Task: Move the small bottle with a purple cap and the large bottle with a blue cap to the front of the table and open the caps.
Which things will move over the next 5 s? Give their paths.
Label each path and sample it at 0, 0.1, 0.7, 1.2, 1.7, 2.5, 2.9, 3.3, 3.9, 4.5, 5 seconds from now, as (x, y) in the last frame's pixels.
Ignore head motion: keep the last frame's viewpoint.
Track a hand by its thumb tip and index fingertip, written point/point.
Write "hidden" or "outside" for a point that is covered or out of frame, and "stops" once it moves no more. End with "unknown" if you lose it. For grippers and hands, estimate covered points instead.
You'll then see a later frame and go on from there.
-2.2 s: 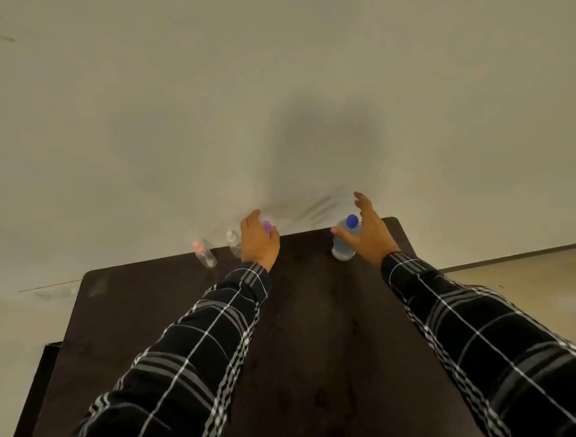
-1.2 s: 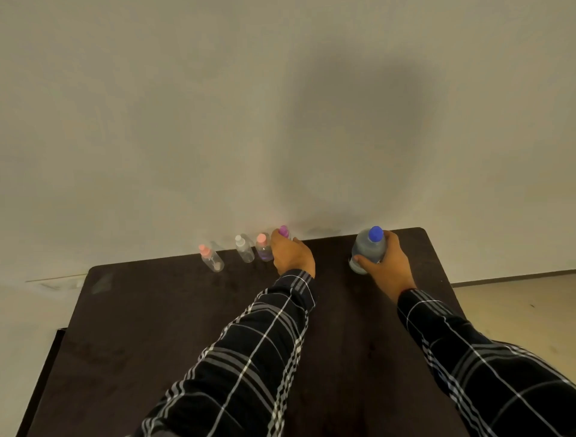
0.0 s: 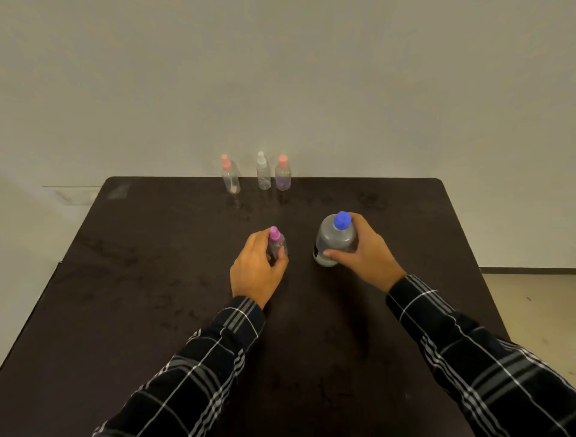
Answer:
small clear bottle for the purple sprayer: (276, 249) (278, 251) (271, 288) (264, 323) (265, 331) (264, 329) (262, 327) (264, 328) (264, 332) (263, 327) (263, 323)
purple spray cap with tube: (275, 233) (277, 236) (269, 268) (260, 300) (261, 306) (261, 311) (260, 309) (261, 310) (264, 319) (289, 356) (276, 357)
large clear bottle with blue label: (334, 241) (332, 244) (334, 291) (330, 307) (338, 351) stops
blue screw cap: (343, 220) (340, 222) (338, 256) (334, 271) (338, 281) stops
left hand: (282, 251)/(272, 231) (283, 253)/(275, 236) (275, 286)/(269, 268) (268, 318)/(261, 301) (273, 327)/(264, 309) (271, 326)/(263, 312) (269, 328)/(262, 314) (271, 329)/(265, 314) (272, 333)/(263, 315) (271, 329)/(259, 309) (268, 327)/(259, 307)
right hand: (325, 254)/(336, 218) (322, 256)/(334, 219) (324, 296)/(333, 259) (318, 318)/(331, 276) (269, 340)/(280, 317) (261, 321)/(266, 307) (252, 317)/(265, 305) (250, 324)/(266, 304) (266, 329)/(264, 313) (298, 362)/(286, 363) (336, 298)/(357, 277)

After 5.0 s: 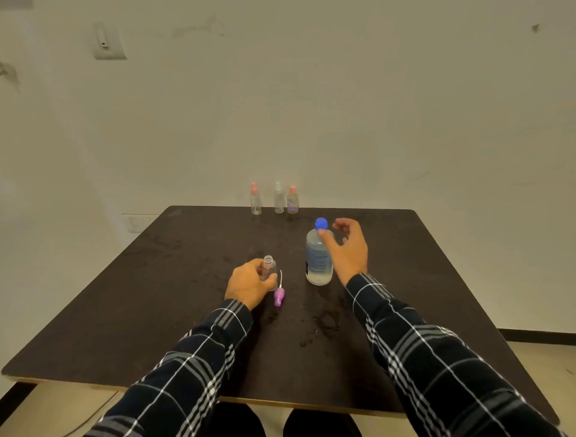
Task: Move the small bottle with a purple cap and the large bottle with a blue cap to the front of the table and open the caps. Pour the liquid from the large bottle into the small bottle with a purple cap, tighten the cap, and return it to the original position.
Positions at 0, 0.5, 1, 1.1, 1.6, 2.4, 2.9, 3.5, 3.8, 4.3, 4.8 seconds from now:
large clear bottle with blue label: (320, 255) (320, 255) (320, 255) (320, 255) (320, 255) (320, 255) (319, 253) (304, 256) (300, 257) (296, 258) (295, 257)
blue screw cap: (321, 223) (323, 223) (323, 223) (322, 223) (353, 241) (359, 263) (363, 277) stops
right hand: (320, 232)/(334, 222) (321, 227)/(324, 214) (315, 225)/(325, 218) (316, 226)/(324, 217) (347, 247)/(355, 232) (336, 253)/(356, 242) (301, 261)/(328, 238) (298, 271)/(307, 239) (296, 272)/(302, 240) (293, 270)/(296, 240) (293, 269)/(295, 240)

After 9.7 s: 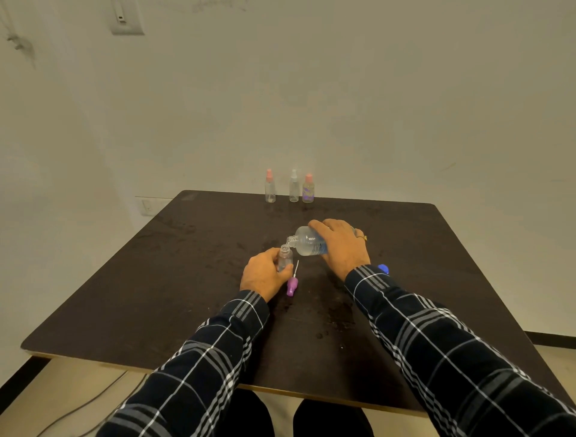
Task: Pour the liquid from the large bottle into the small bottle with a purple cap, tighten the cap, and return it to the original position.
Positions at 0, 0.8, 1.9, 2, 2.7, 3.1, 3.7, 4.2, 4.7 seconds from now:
right hand: (318, 251)/(313, 223) (319, 251)/(313, 223) (319, 250)/(313, 223) (319, 251)/(313, 222) (318, 251)/(312, 223) (318, 251)/(312, 223) (318, 253)/(313, 225) (310, 257)/(324, 223) (308, 255)/(331, 227)

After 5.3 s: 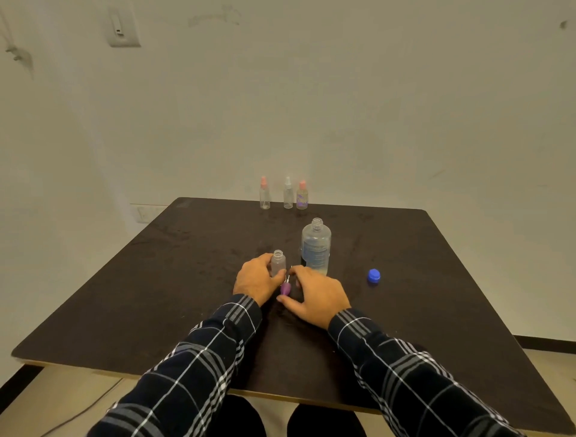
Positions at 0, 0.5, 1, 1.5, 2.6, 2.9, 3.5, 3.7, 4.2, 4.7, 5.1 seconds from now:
purple spray cap with tube: (285, 288) (293, 279) (297, 241) (295, 241) (270, 246) stops
right hand: (278, 295)/(289, 276) (291, 280)/(295, 273) (303, 257)/(296, 235) (303, 257)/(293, 235) (270, 250)/(271, 245) (262, 253)/(274, 247) (269, 251)/(272, 239) (268, 254)/(279, 255) (268, 254)/(277, 247) (271, 253)/(272, 244) (270, 250)/(272, 246)

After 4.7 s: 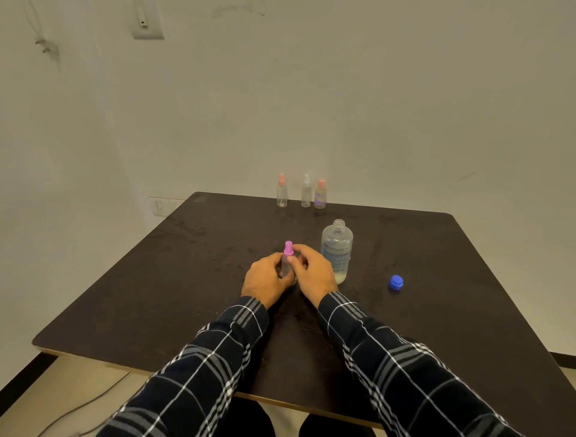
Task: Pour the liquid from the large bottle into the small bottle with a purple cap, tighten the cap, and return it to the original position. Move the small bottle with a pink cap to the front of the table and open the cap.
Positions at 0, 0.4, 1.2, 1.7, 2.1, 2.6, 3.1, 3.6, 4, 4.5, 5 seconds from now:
small clear bottle for the purple sprayer: (287, 268) (287, 268) (289, 268) (288, 254) (278, 220) (266, 201) (270, 194) (268, 190) stops
purple spray cap with tube: (289, 249) (289, 248) (289, 249) (288, 236) (277, 203) (264, 187) (269, 182) stops
large clear bottle with blue label: (337, 252) (337, 252) (337, 251) (337, 234) (336, 219) (333, 213) (331, 209) (327, 208) (326, 209) (327, 209) (326, 218)
slim clear bottle with pink spray cap: (282, 191) (282, 191) (282, 191) (282, 191) (282, 191) (282, 191) (282, 191) (282, 191) (282, 191) (286, 191) (291, 210)
left hand: (296, 267)/(290, 257) (295, 266)/(290, 257) (294, 270)/(288, 256) (293, 256)/(288, 245) (282, 222)/(277, 215) (270, 203)/(264, 203) (274, 194)/(267, 199) (269, 195)/(262, 190) (277, 184)/(265, 163) (284, 185)/(286, 173) (290, 196)/(289, 184)
right hand: (289, 254)/(289, 244) (288, 251)/(290, 247) (316, 267)/(350, 250) (317, 257)/(341, 239) (316, 247)/(336, 231) (314, 246)/(336, 229) (314, 245)/(336, 229) (314, 245)/(335, 230) (313, 246)/(336, 229) (314, 246)/(337, 229) (310, 251)/(336, 230)

